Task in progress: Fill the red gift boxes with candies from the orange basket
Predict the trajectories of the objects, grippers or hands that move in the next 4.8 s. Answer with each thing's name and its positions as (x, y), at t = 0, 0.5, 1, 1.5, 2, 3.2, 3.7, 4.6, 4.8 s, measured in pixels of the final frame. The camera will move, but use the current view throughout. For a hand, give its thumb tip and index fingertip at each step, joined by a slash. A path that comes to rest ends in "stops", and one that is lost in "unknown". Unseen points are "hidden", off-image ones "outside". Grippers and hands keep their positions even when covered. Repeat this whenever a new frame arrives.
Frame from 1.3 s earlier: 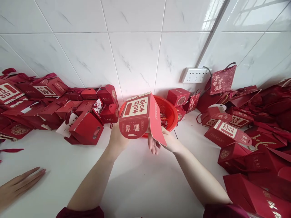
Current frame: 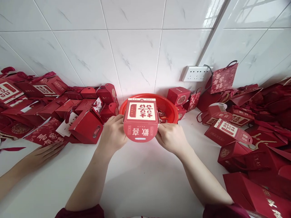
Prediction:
red gift box with cream double-happiness label: (141, 118) (138, 124) (146, 131) (147, 180) (151, 172) (150, 152) (150, 153) (151, 155) (152, 155)
left hand: (127, 126)/(126, 134) (122, 122)/(118, 132) (134, 131)/(130, 141) (135, 146)/(126, 159) (132, 125)/(124, 132) (145, 135)/(143, 137) (144, 135)/(138, 140) stops
right hand: (156, 127)/(162, 136) (149, 130)/(143, 128) (158, 129)/(148, 119) (145, 152)/(137, 151) (154, 137)/(151, 140) (161, 121)/(160, 120) (158, 132)/(154, 128) (157, 139)/(158, 140) (160, 141)/(154, 137)

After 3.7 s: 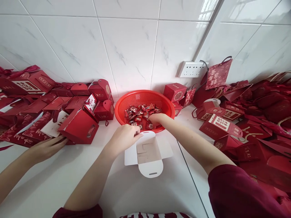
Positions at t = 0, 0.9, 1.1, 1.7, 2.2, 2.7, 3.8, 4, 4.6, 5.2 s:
dark red candy packet with cream print: hidden (158, 131) (159, 133) (152, 144) (151, 157) hidden hidden hidden hidden hidden
red candy packet with black label: hidden hidden hidden hidden hidden hidden hidden hidden (147, 138) (145, 158)
right hand: (155, 130)/(151, 126) (155, 137)/(155, 138) (158, 138)/(152, 135) (157, 141)/(145, 138) (166, 118)/(161, 119) (147, 157)/(142, 157) (146, 109)/(146, 106) (147, 113)/(148, 110) (150, 148)/(147, 140) (171, 128)/(167, 128)

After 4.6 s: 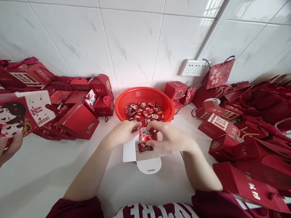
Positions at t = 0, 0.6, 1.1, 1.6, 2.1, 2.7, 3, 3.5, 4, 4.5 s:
red candy packet with black label: (146, 134) (144, 154) stops
orange-red wrapped candy: hidden hidden hidden (150, 109) (142, 120) (146, 123) (148, 126) (148, 123) (146, 123) (148, 120)
left hand: (139, 132)/(136, 135) (140, 131)/(133, 134) (140, 131)/(133, 134) (140, 131)/(134, 134) (140, 118)/(135, 126) (140, 120)/(137, 130) (140, 122)/(140, 131) (144, 128)/(144, 122) (145, 127)/(147, 123) (145, 123)/(147, 121)
right hand: (149, 144)/(146, 135) (170, 125)/(166, 125) (159, 113)/(159, 112) (154, 111)/(152, 110) (143, 122)/(146, 120) (141, 127)/(142, 133) (148, 126)/(148, 135) (152, 126)/(147, 123) (153, 125)/(152, 125) (153, 117)/(151, 119)

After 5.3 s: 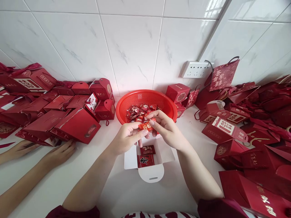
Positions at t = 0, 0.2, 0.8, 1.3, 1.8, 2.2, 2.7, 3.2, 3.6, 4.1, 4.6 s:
red gift box with cream double-happiness label: (148, 157) (148, 157) (148, 157) (150, 158) (152, 155) (152, 154) (155, 155) (154, 157) (152, 159) (125, 152) (57, 64)
orange-red wrapped candy: (146, 126) (145, 131) (143, 155) hidden hidden hidden hidden hidden hidden hidden hidden
left hand: (149, 131)/(151, 133) (146, 138)/(144, 141) (129, 141)/(131, 142) (145, 151)/(146, 145) (146, 150)/(149, 158) (143, 140)/(141, 143) (155, 170)/(153, 138) (157, 167)/(156, 145) (150, 172)/(153, 157) (121, 153)/(124, 141) (52, 53)/(37, 50)
right hand: (150, 121)/(149, 120) (150, 126)/(147, 127) (173, 136)/(172, 137) (165, 174)/(158, 152) (156, 160)/(155, 147) (156, 155)/(160, 136) (154, 156)/(152, 145) (160, 151)/(156, 151) (160, 152)/(156, 152) (167, 151)/(164, 148) (163, 155)/(157, 152)

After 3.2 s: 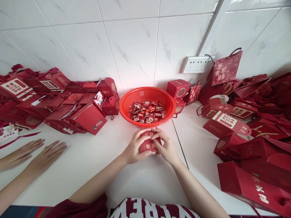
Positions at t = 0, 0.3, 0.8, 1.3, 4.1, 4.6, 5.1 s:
red gift box with cream double-happiness label: (149, 144) (147, 146) (123, 138) (69, 67) (85, 75) stops
red gift box with cord handles and gold emblem: (261, 157) (261, 157) (261, 157) (261, 157) (261, 157) (261, 157) (253, 145)
left hand: (152, 153)/(152, 135) (146, 158)/(149, 146) (120, 139)/(123, 130) (65, 58)/(55, 56) unknown
right hand: (155, 140)/(151, 139) (155, 140)/(151, 140) (161, 140)/(157, 136) (157, 143)/(152, 139) (146, 155)/(140, 154) (226, 147)/(223, 140) outside/(283, 156)

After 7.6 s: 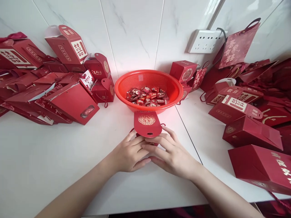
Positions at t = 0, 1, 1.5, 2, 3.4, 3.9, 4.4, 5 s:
red gift box with cord handles and gold emblem: (147, 130) (138, 128) (145, 130) (146, 129) (147, 132) (144, 132) (146, 142) (151, 132)
left hand: (149, 156)/(155, 150) (133, 138)/(143, 134) (127, 140)/(130, 138) (126, 130)/(128, 133) unknown
right hand: (151, 155)/(142, 147) (146, 164)/(138, 149) (159, 144)/(161, 142) (166, 127)/(171, 132) (159, 138)/(160, 147) (164, 142)/(154, 144) (167, 142)/(156, 144) (171, 139)/(161, 134)

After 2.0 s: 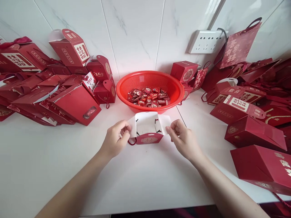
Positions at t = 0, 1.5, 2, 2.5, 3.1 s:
red gift box with cord handles and gold emblem: (148, 129) (148, 132) (145, 132) (148, 142) (153, 133)
right hand: (167, 127)/(172, 132) (161, 138)/(162, 147) (165, 143)/(156, 144) (168, 142)/(158, 144) (173, 139)/(163, 134)

